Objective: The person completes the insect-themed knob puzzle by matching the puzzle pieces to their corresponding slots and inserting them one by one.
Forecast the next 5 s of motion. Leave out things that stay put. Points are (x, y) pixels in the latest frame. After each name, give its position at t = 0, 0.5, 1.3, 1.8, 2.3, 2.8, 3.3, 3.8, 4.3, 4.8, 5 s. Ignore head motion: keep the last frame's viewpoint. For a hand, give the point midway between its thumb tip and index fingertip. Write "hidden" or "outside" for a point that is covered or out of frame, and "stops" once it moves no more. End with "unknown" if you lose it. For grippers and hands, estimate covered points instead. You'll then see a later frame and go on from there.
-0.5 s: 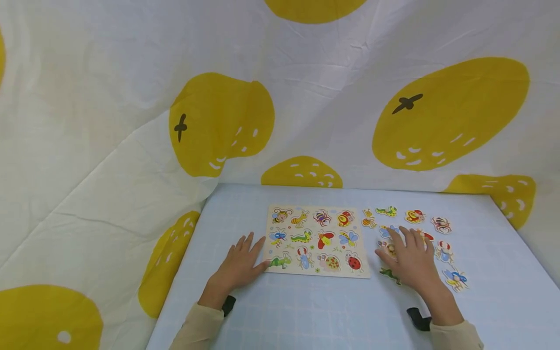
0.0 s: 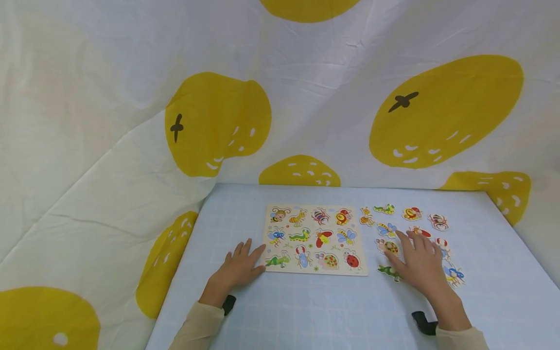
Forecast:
bee puzzle piece: hidden hidden (421, 275) (420, 275) (419, 274) (417, 270) (415, 270) (394, 256) (375, 250) (355, 243) (347, 240)
right hand: (393, 246) (404, 256) (419, 272) (423, 275) (423, 275) (421, 271) (417, 269) (395, 259) (372, 249) (356, 242) (347, 239)

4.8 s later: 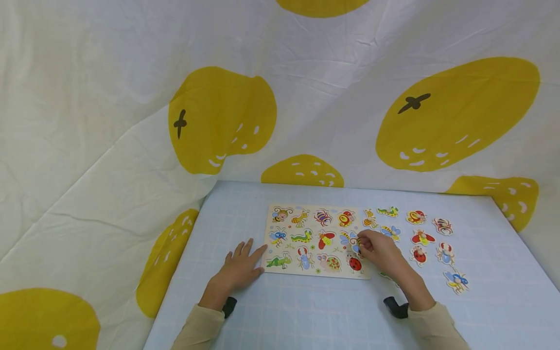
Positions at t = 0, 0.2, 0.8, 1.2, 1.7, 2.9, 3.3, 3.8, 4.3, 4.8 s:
bee puzzle piece: (359, 246) (351, 243) (331, 235) (319, 225) (304, 217) (279, 213) stops
right hand: (359, 245) (351, 242) (331, 234) (317, 223) (302, 215) (278, 210) (276, 212) (276, 213) (279, 211) (298, 208)

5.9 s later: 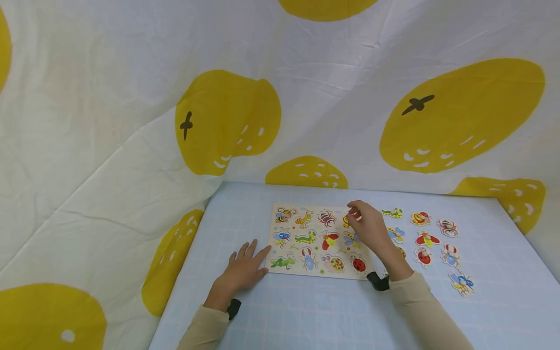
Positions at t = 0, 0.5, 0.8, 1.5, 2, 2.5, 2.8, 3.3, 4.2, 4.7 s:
orange ant puzzle piece: (373, 221) (373, 221) (373, 221) (373, 221) (373, 221) (373, 221) (373, 220) (367, 220) (332, 216) (312, 215)
right hand: (349, 212) (369, 210) (374, 211) (373, 217) (372, 220) (373, 219) (374, 218) (368, 217) (331, 212) (312, 211)

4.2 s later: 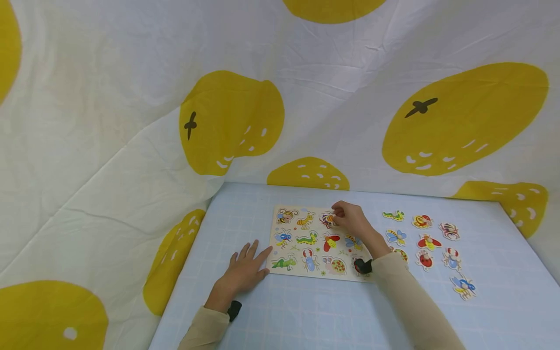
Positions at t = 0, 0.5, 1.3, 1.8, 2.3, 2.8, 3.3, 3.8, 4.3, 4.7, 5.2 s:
orange ant puzzle piece: (333, 218) (313, 217) (301, 220) stops
right hand: (333, 214) (314, 212) (299, 216) (300, 217) (300, 217) (300, 217) (301, 217) (301, 217) (313, 219) (325, 222) (346, 224)

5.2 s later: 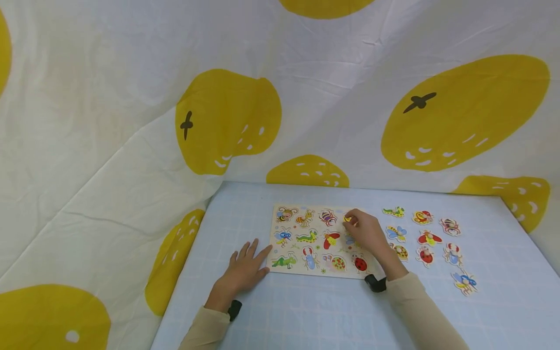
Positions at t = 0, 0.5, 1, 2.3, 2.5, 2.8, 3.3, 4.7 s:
striped spider puzzle piece: (450, 227) (450, 227) (450, 227) (450, 225) (449, 226) (449, 226) (448, 225) (396, 208)
right hand: (346, 222) (373, 221) (403, 222) (456, 224) (457, 227) (459, 228) (459, 227) (399, 207)

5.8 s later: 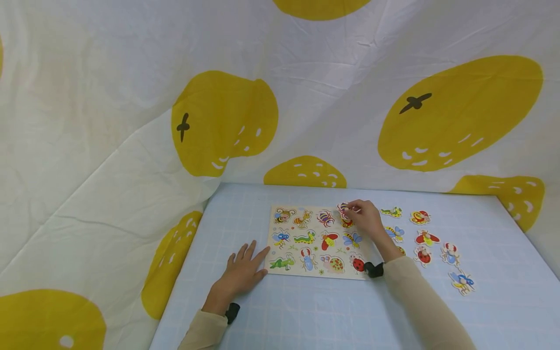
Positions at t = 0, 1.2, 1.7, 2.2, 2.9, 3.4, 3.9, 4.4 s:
striped spider puzzle piece: (347, 210) (325, 217) stops
right hand: (348, 210) (327, 217) (325, 218) (325, 219) (325, 216) (330, 215) (344, 213) (358, 215)

